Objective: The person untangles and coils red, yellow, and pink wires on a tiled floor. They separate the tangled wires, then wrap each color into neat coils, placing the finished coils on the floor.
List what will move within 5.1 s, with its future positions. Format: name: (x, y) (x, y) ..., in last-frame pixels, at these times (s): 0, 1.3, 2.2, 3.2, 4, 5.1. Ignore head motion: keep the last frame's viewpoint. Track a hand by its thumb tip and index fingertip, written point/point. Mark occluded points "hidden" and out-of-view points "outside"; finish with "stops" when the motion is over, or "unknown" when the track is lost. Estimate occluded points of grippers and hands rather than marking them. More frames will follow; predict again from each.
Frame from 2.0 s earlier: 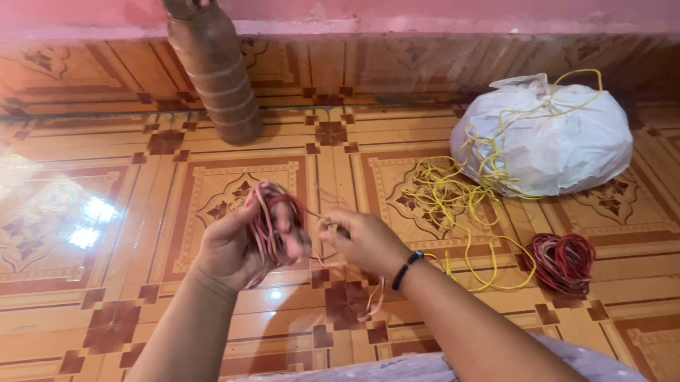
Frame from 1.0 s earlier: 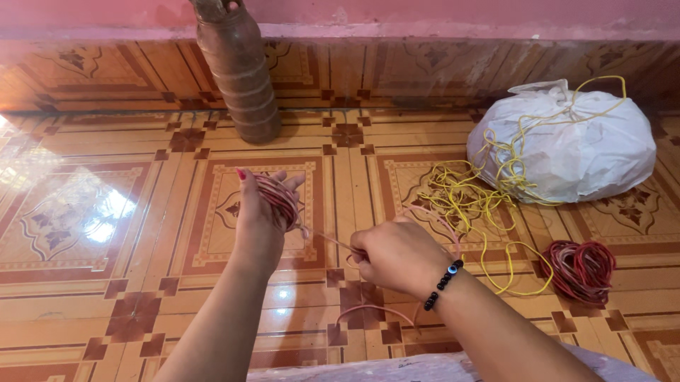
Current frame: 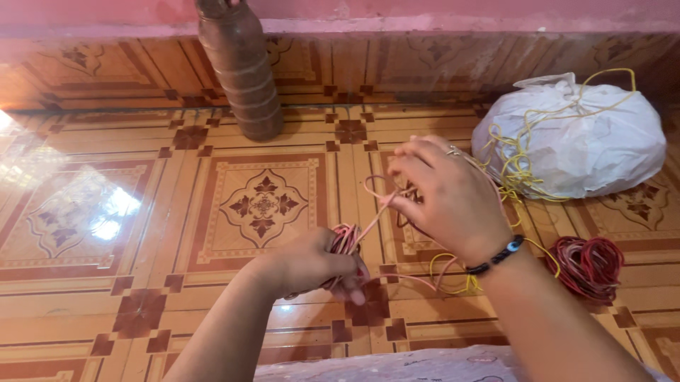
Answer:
pink wire: (344, 244) (210, 210) (331, 273) (355, 254) (364, 260) (360, 259)
left hand: (354, 267)/(357, 277) (237, 223)/(228, 237) (340, 274)/(357, 275) (334, 202)/(377, 252) (328, 208)/(388, 255) (316, 203)/(380, 254)
right hand: (383, 204)/(396, 177) (557, 125)/(561, 155) (345, 289)/(313, 222) (339, 267)/(338, 229) (352, 270)/(351, 241) (349, 273)/(344, 237)

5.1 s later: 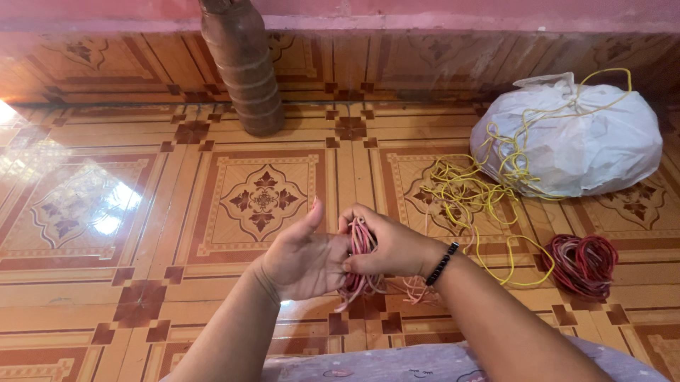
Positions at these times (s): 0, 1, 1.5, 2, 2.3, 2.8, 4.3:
pink wire: (359, 255) (365, 246) (294, 252) (368, 256) (371, 212) (354, 213) (358, 228)
left hand: (315, 199)/(379, 250) (383, 265)/(359, 227) (302, 241)/(275, 222) (367, 265)/(360, 251) (360, 250)/(345, 224) (320, 208)/(328, 222) (345, 214)/(344, 212)
right hand: (348, 269)/(343, 234) (360, 228)/(370, 231) (410, 268)/(391, 236) (387, 254)/(391, 249) (400, 211)/(402, 210) (387, 208)/(392, 214) (369, 210)/(379, 189)

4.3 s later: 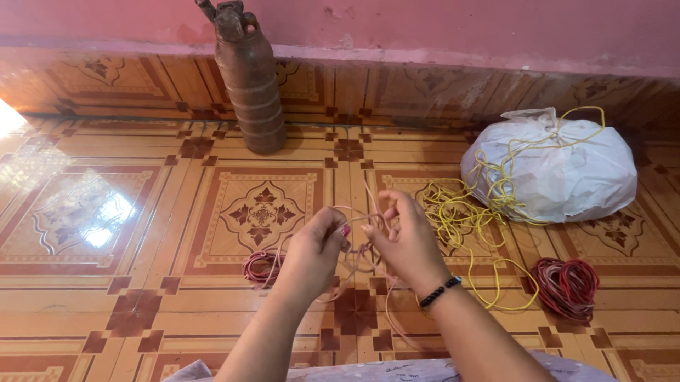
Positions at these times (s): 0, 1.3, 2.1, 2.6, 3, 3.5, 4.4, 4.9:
pink wire: (356, 246) (350, 259) (362, 250) (362, 234) (363, 245) (351, 260) (405, 251) (408, 238)
left hand: (344, 232)/(343, 229) (321, 225)/(323, 219) (295, 211)/(293, 230) (275, 215)/(276, 204) (259, 201)/(288, 227) (224, 194)/(206, 210) (397, 318)/(414, 263) (407, 297)/(403, 254)
right hand: (367, 228)/(378, 209) (403, 203)/(398, 213) (434, 192)/(441, 206) (455, 182)/(459, 196) (455, 173)/(455, 197) (464, 176)/(479, 198) (485, 167)/(468, 191) (523, 174)/(485, 197)

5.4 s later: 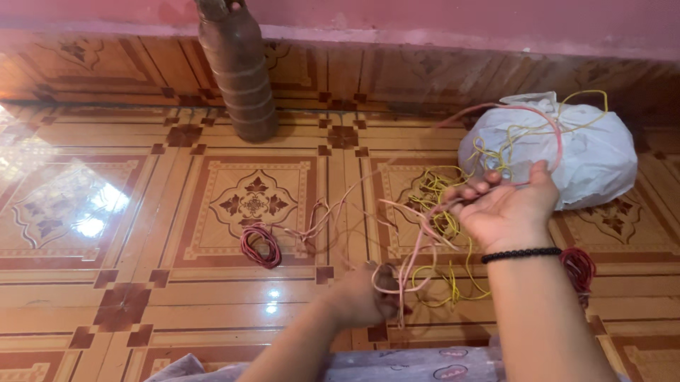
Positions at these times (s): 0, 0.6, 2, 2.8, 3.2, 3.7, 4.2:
pink wire: (409, 244) (332, 215) (352, 218) (322, 217) (332, 220) (386, 237) (333, 227)
left hand: (394, 313)/(394, 301) (199, 166)/(214, 192) (262, 172)/(269, 167) (293, 181)/(303, 181) (340, 197)/(343, 189) (385, 258)/(369, 194) (312, 179)/(318, 189)
right hand: (548, 168)/(500, 183) (581, 175)/(549, 189) (493, 178)/(484, 174) (371, 215)/(353, 208) (346, 220)/(346, 203) (382, 202)/(375, 201) (377, 203)/(373, 215)

